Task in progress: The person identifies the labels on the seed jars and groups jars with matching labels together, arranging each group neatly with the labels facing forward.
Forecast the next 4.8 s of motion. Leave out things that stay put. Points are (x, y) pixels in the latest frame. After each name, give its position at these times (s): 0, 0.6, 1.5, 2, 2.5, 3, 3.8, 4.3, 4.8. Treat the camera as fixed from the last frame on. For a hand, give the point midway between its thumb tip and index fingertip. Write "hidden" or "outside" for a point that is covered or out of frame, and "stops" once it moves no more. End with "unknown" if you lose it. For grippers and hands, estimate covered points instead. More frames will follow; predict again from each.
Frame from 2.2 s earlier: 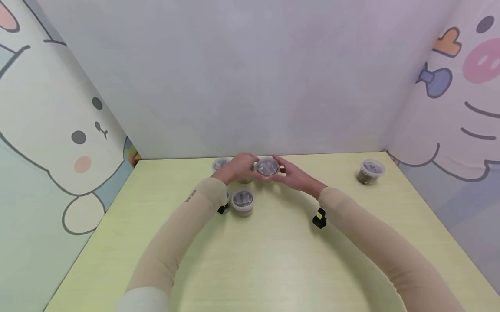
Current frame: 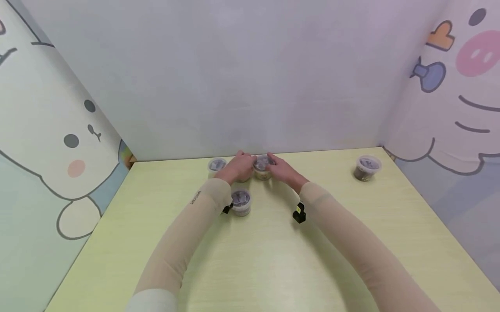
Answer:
clear seed jar with purple label: (366, 168) (366, 168) (366, 168) (366, 168) (365, 168) (361, 171) (353, 172) (347, 174) (329, 172)
left hand: (255, 162) (254, 164) (278, 163) (331, 176) (357, 181) (358, 176) (352, 179) (346, 182) (329, 172)
right hand: (267, 159) (268, 159) (295, 162) (372, 149) (379, 159) (372, 163) (362, 165) (355, 167) (336, 164)

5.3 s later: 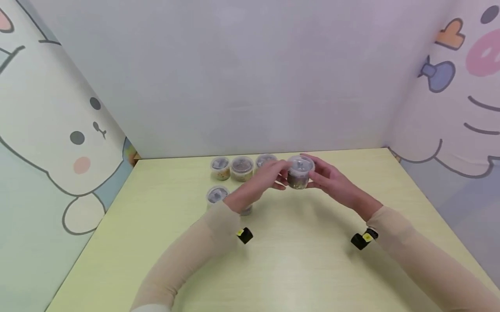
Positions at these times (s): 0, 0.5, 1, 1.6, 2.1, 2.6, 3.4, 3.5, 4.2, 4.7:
clear seed jar with purple label: (299, 172) (278, 171) (271, 171) (270, 171) (269, 171) (268, 172) (267, 172) (268, 172) (273, 173) (268, 173)
left hand: (292, 170) (270, 172) (265, 164) (264, 164) (264, 164) (267, 163) (260, 159) (258, 158) (264, 159) (259, 160)
right hand: (306, 164) (283, 162) (277, 160) (275, 161) (277, 163) (275, 164) (274, 163) (276, 162) (277, 165) (275, 166)

